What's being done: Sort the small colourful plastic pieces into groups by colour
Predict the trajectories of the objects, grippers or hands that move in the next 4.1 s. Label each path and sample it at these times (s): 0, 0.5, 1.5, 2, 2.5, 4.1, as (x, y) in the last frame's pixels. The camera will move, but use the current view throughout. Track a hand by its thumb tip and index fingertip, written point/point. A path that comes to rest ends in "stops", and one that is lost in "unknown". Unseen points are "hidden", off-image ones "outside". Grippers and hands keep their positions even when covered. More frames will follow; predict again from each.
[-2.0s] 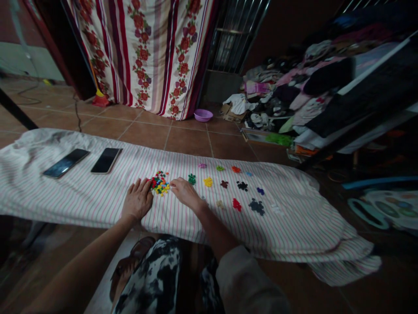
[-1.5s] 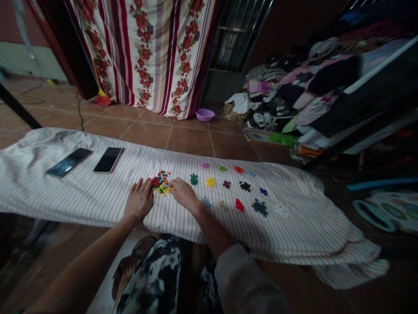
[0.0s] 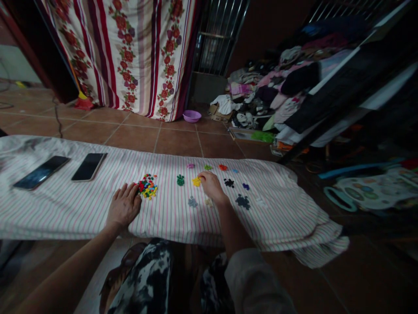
right hand: (203, 178)/(197, 178) (204, 181)/(197, 180) (178, 186)/(174, 188) (155, 196)/(154, 192) (159, 193)/(155, 193) (248, 187)/(243, 182)

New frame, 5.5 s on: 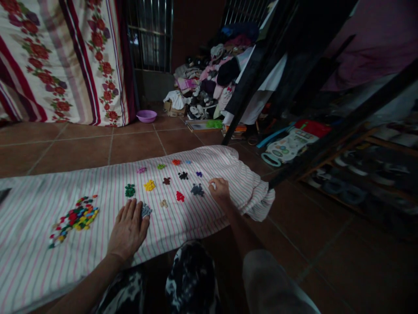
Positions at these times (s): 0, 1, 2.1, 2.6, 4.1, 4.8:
right hand: (212, 185)/(209, 185) (200, 176)/(196, 172) (198, 174)/(196, 172) (200, 174)/(196, 173) (191, 162)/(186, 161) (187, 159)/(183, 155)

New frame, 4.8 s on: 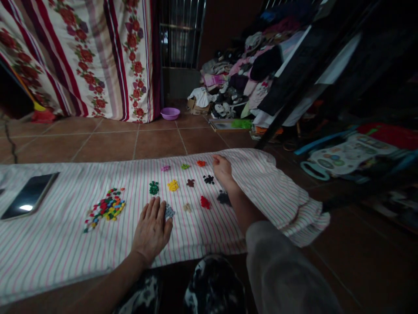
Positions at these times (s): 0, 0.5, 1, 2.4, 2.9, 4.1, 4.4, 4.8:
left hand: (170, 220)/(165, 203) (169, 218)/(165, 202) (159, 215)/(162, 206) (167, 213)/(169, 215) (168, 214)/(170, 215) (168, 168)/(168, 169) (165, 169)/(165, 168) (162, 167)/(164, 168)
right hand: (215, 162)/(210, 157) (167, 186)/(165, 182) (179, 182)/(172, 177) (183, 177)/(176, 173) (185, 177)/(178, 174) (185, 177)/(178, 176) stops

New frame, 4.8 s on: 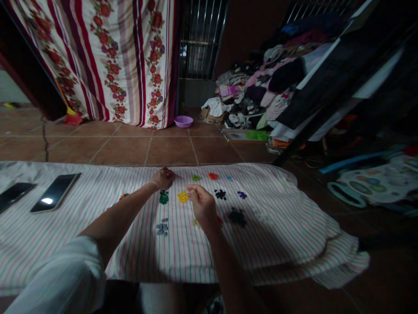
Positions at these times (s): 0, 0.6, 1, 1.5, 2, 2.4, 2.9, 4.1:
left hand: (172, 176)/(174, 177) (165, 185)/(167, 186) (166, 194)/(168, 193) (155, 205)/(161, 203) (100, 204)/(108, 200) (103, 203)/(109, 198) (103, 207)/(108, 203) (124, 197)/(128, 192)
right hand: (193, 191)/(186, 189) (191, 191)/(184, 188) (191, 192)/(184, 190) (175, 192)/(168, 187) (145, 201)/(135, 198) (141, 197)/(131, 192) (137, 195)/(134, 195) (212, 179)/(210, 176)

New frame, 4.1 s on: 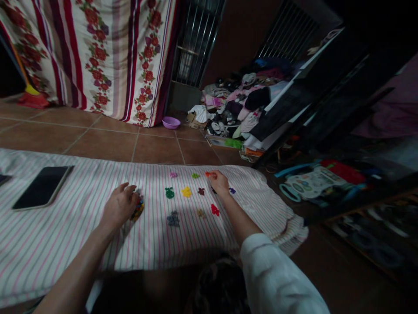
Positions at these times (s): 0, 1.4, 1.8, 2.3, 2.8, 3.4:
left hand: (135, 191)/(134, 188) (113, 201)/(119, 200) (108, 207)/(114, 208) (111, 207)/(115, 207) (111, 206)/(114, 205) (109, 202)/(110, 197)
right hand: (211, 177)/(208, 174) (183, 183)/(178, 181) (150, 200)/(142, 200) (145, 201)/(139, 201) (145, 201)/(143, 201) (148, 200)/(145, 197)

